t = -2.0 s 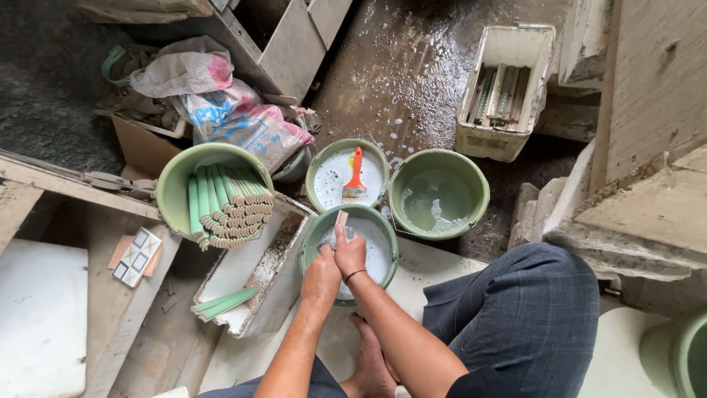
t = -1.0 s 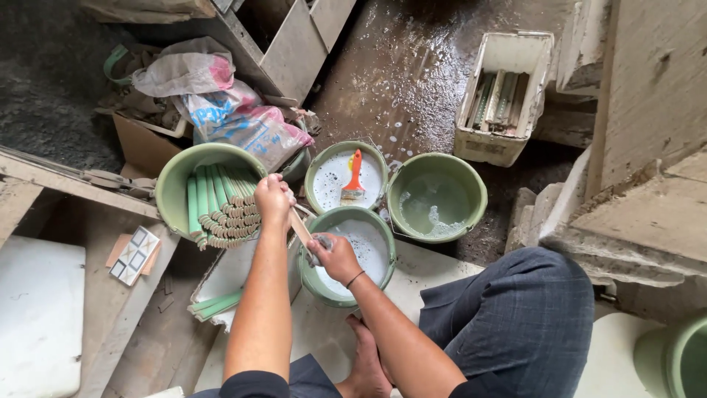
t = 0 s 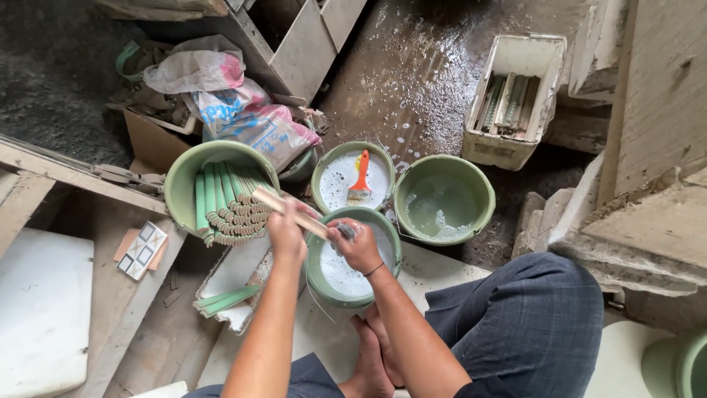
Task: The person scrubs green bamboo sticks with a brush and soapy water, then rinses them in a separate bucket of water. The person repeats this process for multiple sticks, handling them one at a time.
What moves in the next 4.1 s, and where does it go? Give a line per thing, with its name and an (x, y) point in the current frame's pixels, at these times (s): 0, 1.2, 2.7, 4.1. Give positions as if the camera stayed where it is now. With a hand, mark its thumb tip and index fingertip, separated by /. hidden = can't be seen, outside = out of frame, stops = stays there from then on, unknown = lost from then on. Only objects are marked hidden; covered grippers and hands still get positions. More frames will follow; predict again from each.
green stick with tan underside: (296, 216) (303, 240) (342, 245) (335, 260)
left hand: (289, 198)/(300, 205) (290, 232)/(299, 233) (337, 235)/(338, 225) (332, 244)/(341, 240)
right hand: (326, 232)/(326, 227) (341, 217)/(334, 220) (339, 223)/(340, 220) (335, 231)/(337, 232)

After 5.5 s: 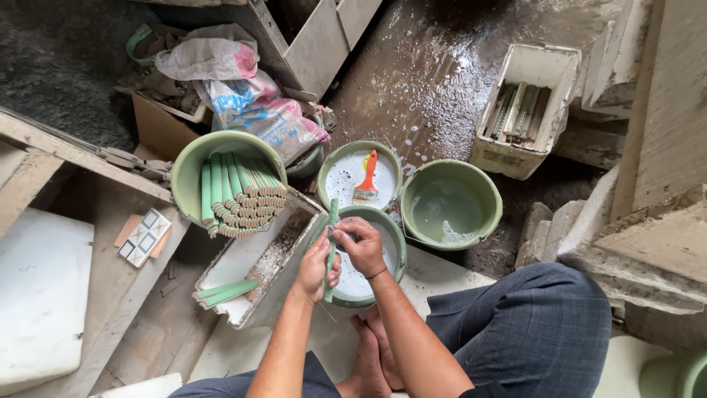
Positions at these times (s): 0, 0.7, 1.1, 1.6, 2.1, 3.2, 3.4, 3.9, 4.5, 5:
green stick with tan underside: (331, 251) (341, 262) (345, 247) (349, 260) (341, 251) (329, 218) (313, 207) (330, 245) (353, 231) (351, 239)
grey scrubbing pad: (345, 235) (360, 225) (362, 224) (353, 232) (348, 231) (341, 228) (348, 236) (339, 231) (374, 219) (367, 227)
left hand: (327, 241)/(330, 226) (341, 254)/(338, 234) (344, 248)/(345, 232) (337, 222)/(326, 218) (347, 207)/(331, 215) (326, 198)/(314, 209) (297, 178)/(284, 193) (335, 210)/(331, 216) (355, 244)/(347, 225) (348, 256)/(345, 238)
right hand: (333, 232)/(336, 228) (347, 216)/(349, 215) (348, 215)/(350, 212) (337, 233)/(346, 224) (335, 237)/(349, 221) (330, 236)/(340, 214) (339, 245)/(345, 225) (329, 237)/(333, 217) (371, 204)/(371, 198) (360, 206)/(356, 212)

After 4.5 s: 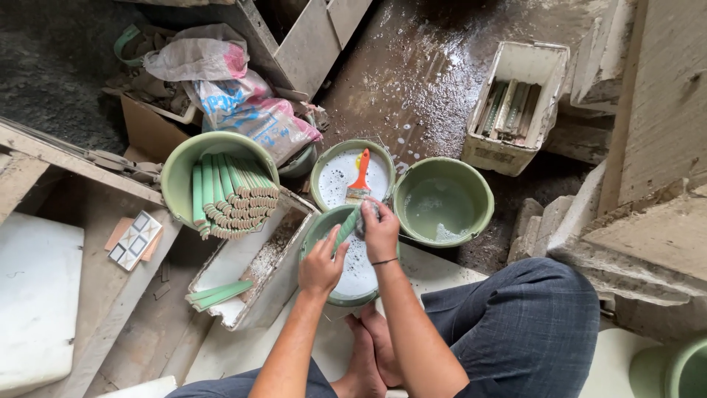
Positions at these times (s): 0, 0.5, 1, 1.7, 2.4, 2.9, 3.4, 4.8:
green stick with tan underside: (346, 231) (344, 239) (337, 216) (436, 189) (437, 182) (423, 184) (426, 189) (426, 198)
grey scrubbing pad: (367, 219) (359, 227) (359, 256) stops
left hand: (348, 244)/(340, 225) (341, 256)/(338, 238) (334, 209)/(342, 203) (431, 191)/(437, 185) (435, 181)/(438, 179) (421, 191)/(427, 192) (426, 188)/(431, 189) (420, 205)/(436, 193)
right hand: (363, 203)/(363, 198) (352, 206)/(347, 212) (374, 197)/(372, 195) (452, 189)/(446, 190) (465, 186)/(469, 191) (427, 164)/(420, 170) (454, 190)/(454, 194) (449, 185)/(450, 182)

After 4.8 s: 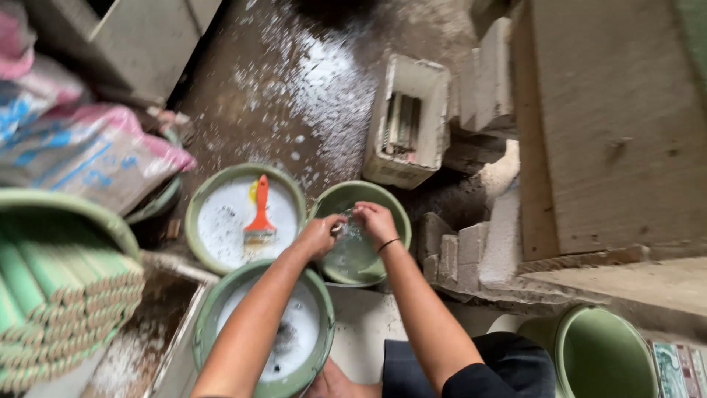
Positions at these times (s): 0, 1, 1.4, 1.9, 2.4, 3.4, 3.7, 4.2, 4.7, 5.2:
green stick with tan underside: (337, 228) (335, 222) (337, 223) (329, 209) (361, 207) (342, 215) (336, 218) (342, 218) (331, 220) (328, 213)
left hand: (332, 236)/(346, 221) (335, 230)/(339, 214) (341, 225)/(346, 222) (333, 219)/(343, 206) (328, 214)/(330, 200) (339, 230)/(345, 227) (332, 220)/(342, 221) (339, 223)/(349, 221) (336, 230)/(336, 218) (338, 223)/(341, 208)
right hand: (356, 208)/(355, 203) (346, 204)/(342, 214) (363, 219)/(365, 221) (360, 217)/(356, 205) (402, 203)/(402, 200) (346, 207)/(336, 209) (365, 215)/(369, 215) (363, 195)/(358, 197) (341, 212)/(333, 215) (358, 210)/(353, 213)

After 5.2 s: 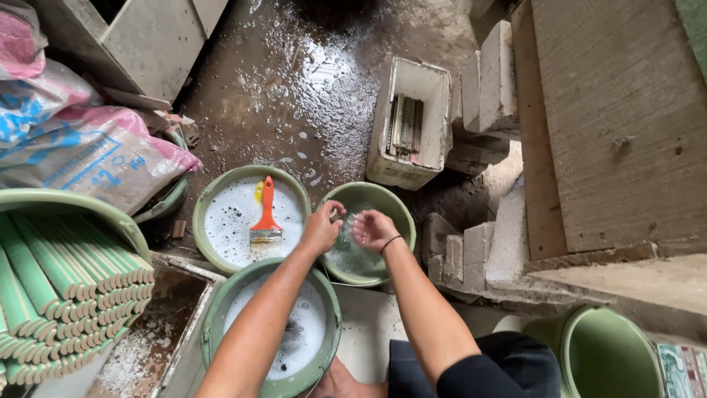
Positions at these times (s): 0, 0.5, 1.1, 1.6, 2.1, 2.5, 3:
green stick with tan underside: (334, 216) (343, 222) (386, 199) (414, 207) (251, 254) outside hidden
left hand: (343, 226)/(346, 211) (350, 231)/(354, 220) (369, 204)/(387, 199) (409, 202)/(432, 204) (231, 271)/(252, 253) (23, 345)/(30, 320) (114, 293)/(32, 249)
right hand: (362, 213)/(357, 217) (371, 221)/(378, 223) (393, 210)/(392, 191) (366, 234)/(365, 216) (374, 280)/(369, 270) stops

